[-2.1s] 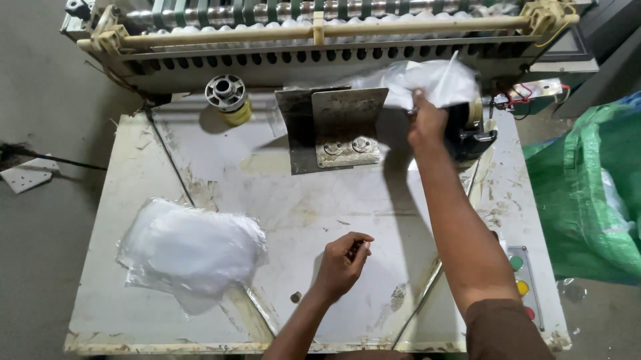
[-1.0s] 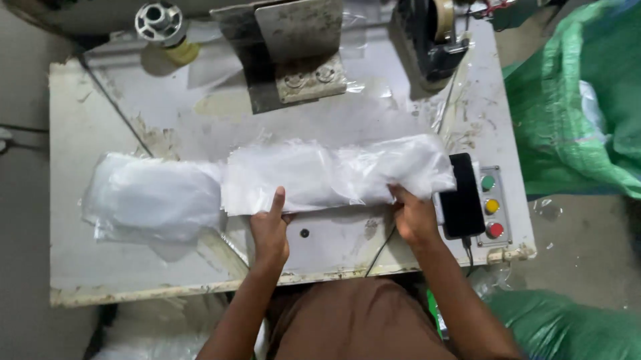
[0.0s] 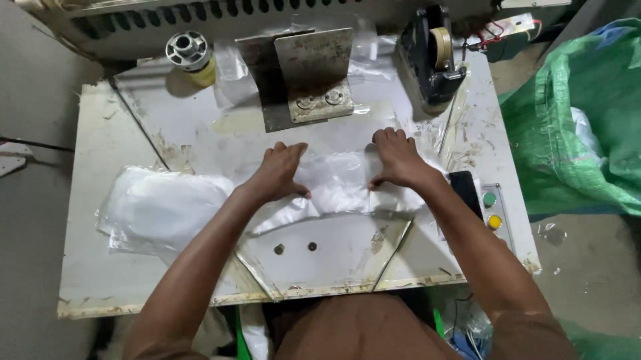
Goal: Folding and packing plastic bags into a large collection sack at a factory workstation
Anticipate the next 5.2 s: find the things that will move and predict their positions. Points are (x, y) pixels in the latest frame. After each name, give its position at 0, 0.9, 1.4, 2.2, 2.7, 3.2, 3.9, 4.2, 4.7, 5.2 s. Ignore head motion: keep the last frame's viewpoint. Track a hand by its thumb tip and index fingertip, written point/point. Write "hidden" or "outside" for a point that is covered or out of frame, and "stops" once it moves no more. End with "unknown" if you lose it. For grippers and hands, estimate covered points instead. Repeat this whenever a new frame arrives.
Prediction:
stack of clear plastic bags: (288, 196) (277, 231) (292, 195) (364, 275) (336, 286) (320, 278) (332, 230) (342, 221) (291, 264) (325, 215)
stack of clear plastic bags: (393, 188) (398, 208) (376, 175) stops
single clear plastic bag: hidden hidden hidden hidden hidden hidden (145, 210) (157, 207) (262, 253) (276, 194)
left hand: (304, 196)/(307, 146) (272, 214)/(276, 193) (296, 196)/(289, 214) (316, 257)/(317, 256) (310, 300)/(329, 296) (312, 271)/(307, 275) (275, 230)/(271, 207) (215, 231)/(211, 234) (283, 249)/(293, 247) (289, 233)/(285, 221)
right hand: (370, 189)/(376, 145) (383, 189)/(384, 187) (385, 158)/(411, 128) (369, 250)/(362, 243) (368, 271)/(356, 231) (367, 246)/(331, 259) (328, 236)/(324, 225) (340, 228)/(338, 215) (294, 259)/(284, 252) (329, 211)/(315, 203)

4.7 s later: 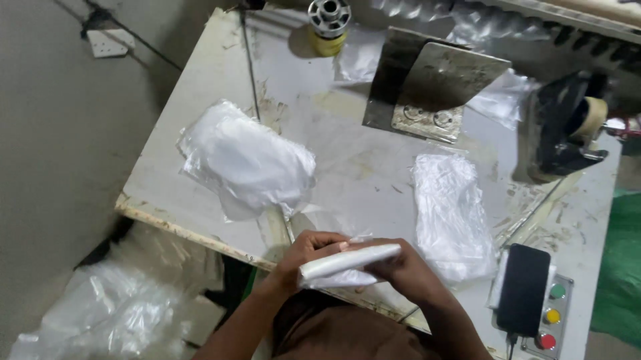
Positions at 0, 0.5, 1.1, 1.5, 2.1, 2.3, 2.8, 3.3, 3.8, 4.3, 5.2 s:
stack of clear plastic bags: (349, 263) (432, 245) (392, 224) (378, 238) (378, 235) (379, 248) (383, 281) (395, 291) (396, 289) (409, 235) (424, 241)
single clear plastic bag: (339, 245) (410, 207) (389, 219) (380, 237) (379, 235) (381, 245) (384, 281) (396, 292) (397, 290) (410, 235) (424, 241)
left hand: (347, 246)/(354, 248) (382, 242)/(388, 231) (409, 280)/(433, 270) (380, 254)/(370, 215) (365, 245)/(360, 210) (365, 255)/(351, 214) (371, 254)/(367, 249) (388, 263)/(377, 264) (393, 267)/(395, 244) (379, 250)/(400, 244) (412, 266)/(424, 262)
right hand: (356, 262)/(345, 248) (424, 237)/(419, 225) (405, 242)/(411, 248) (410, 223)/(402, 215) (374, 240)/(387, 205) (386, 250)/(390, 226) (377, 259)/(380, 251) (400, 266)/(398, 273) (397, 267)/(397, 258) (615, 132)/(582, 149) (419, 279)/(425, 277)

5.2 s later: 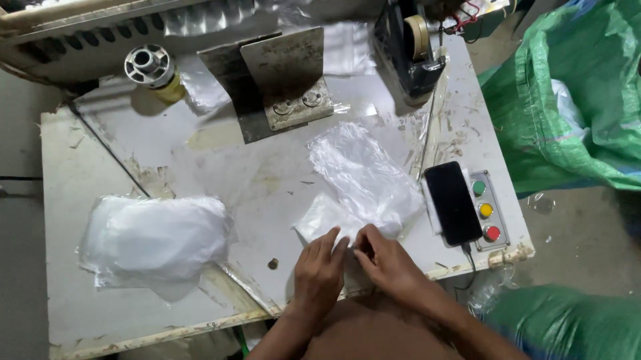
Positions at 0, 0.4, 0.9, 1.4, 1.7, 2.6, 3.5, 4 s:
stack of clear plastic bags: (330, 224) (375, 184) stops
stack of clear plastic bags: (365, 178) (365, 178) (372, 182) (349, 233) (349, 340) (313, 280) (328, 272) (285, 277)
single clear plastic bag: (330, 224) (375, 184) stops
single clear plastic bag: hidden hidden hidden hidden hidden (153, 233) (161, 235) (274, 277)
left hand: (337, 248)/(346, 239) (318, 227)/(288, 195) (339, 195)/(340, 184) (318, 258)/(315, 237) (313, 344)/(313, 334) (297, 270)/(294, 262) (211, 251)/(201, 252) (248, 271)/(273, 251)
right hand: (355, 253)/(359, 248) (376, 180)/(392, 148) (366, 172)/(370, 169) (382, 250)/(390, 250) (357, 323)/(352, 328) (321, 281)/(316, 277) (336, 277)/(317, 266) (295, 279)/(283, 263)

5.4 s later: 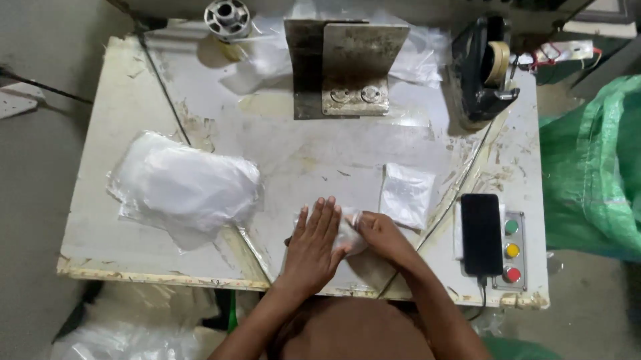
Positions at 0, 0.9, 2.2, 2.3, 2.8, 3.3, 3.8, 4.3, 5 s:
stack of clear plastic bags: (339, 232) (345, 237) (350, 276) (355, 262) (337, 217) (360, 216) (373, 223) (408, 186) (408, 186)
single clear plastic bag: (340, 232) (346, 231) (351, 276) (356, 263) (338, 217) (361, 216) (373, 223) (408, 186) (408, 186)
crumpled clear plastic bag: hidden hidden (256, 74) (256, 74) (256, 74) (256, 74) (256, 74) (256, 74) (118, 81)
left hand: (350, 246)/(339, 208) (338, 243)/(321, 211) (346, 255)/(348, 229) (349, 246)/(348, 229) (330, 242)/(354, 227) (354, 234)/(373, 226) (397, 243)/(402, 232) (278, 97)/(253, 96) (125, 88)/(123, 95)
right hand: (351, 220)/(345, 220) (358, 236)/(360, 209) (352, 251)/(358, 256) (352, 244)/(348, 231) (508, 66)/(489, 91) (489, 126)/(483, 136) (402, 242)/(409, 239) (413, 141)/(426, 105) (386, 80)/(392, 67)

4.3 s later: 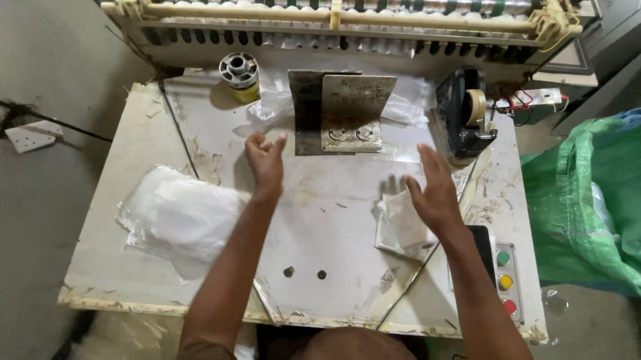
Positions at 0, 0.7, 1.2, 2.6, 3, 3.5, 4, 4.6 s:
stack of clear plastic bags: (393, 232) (393, 232) hidden (394, 232) (598, 198) hidden hidden hidden
stack of clear plastic bags: (409, 218) (409, 218) (409, 218) (409, 219) (627, 187) hidden hidden hidden
single clear plastic bag: (393, 232) (393, 232) hidden (394, 232) (598, 198) hidden hidden hidden
single clear plastic bag: (409, 218) (409, 218) (409, 218) (409, 219) (627, 187) hidden hidden hidden
crumpled clear plastic bag: (256, 120) (148, 125) (318, 254) hidden hidden hidden hidden hidden
stack of clear plastic bags: hidden hidden hidden hidden hidden (306, 97) (295, 86) (390, 79)
stack of clear plastic bags: hidden hidden hidden hidden hidden (418, 92) (412, 90) (472, 100)
left hand: (285, 137)/(262, 136) (150, 129)/(148, 135) (320, 215)/(326, 209) (398, 250)/(407, 233) (395, 246)/(398, 229) (360, 231)/(362, 222) (363, 232)/(366, 226) (392, 201)/(380, 181)
right hand: (407, 177)/(418, 145) (382, 122)/(387, 111) (326, 246)/(317, 202) (402, 236)/(430, 221) (607, 209)/(637, 199) (450, 157)/(448, 147) (423, 75)/(410, 88) (449, 103)/(464, 109)

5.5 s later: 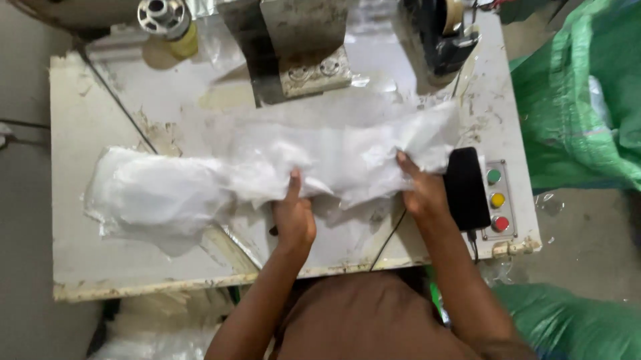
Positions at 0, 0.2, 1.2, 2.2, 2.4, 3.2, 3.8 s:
stack of clear plastic bags: (285, 160) (287, 165) (280, 191) (236, 157) (311, 207) (292, 189) (300, 200)
stack of clear plastic bags: (401, 150) (400, 148) (384, 164) (386, 135) (370, 131) (373, 138) (370, 142)
left hand: (297, 173)/(288, 167) (293, 179)/(303, 175) (299, 181)/(288, 144) (219, 167)/(214, 169) (296, 205)/(299, 202) (295, 199)/(288, 181) (307, 210)/(290, 193)
right hand: (401, 157)/(410, 149) (393, 148)/(412, 137) (365, 172)/(366, 136) (416, 127)/(417, 121) (399, 127)/(400, 124) (371, 124)/(405, 111) (305, 223)/(306, 202)

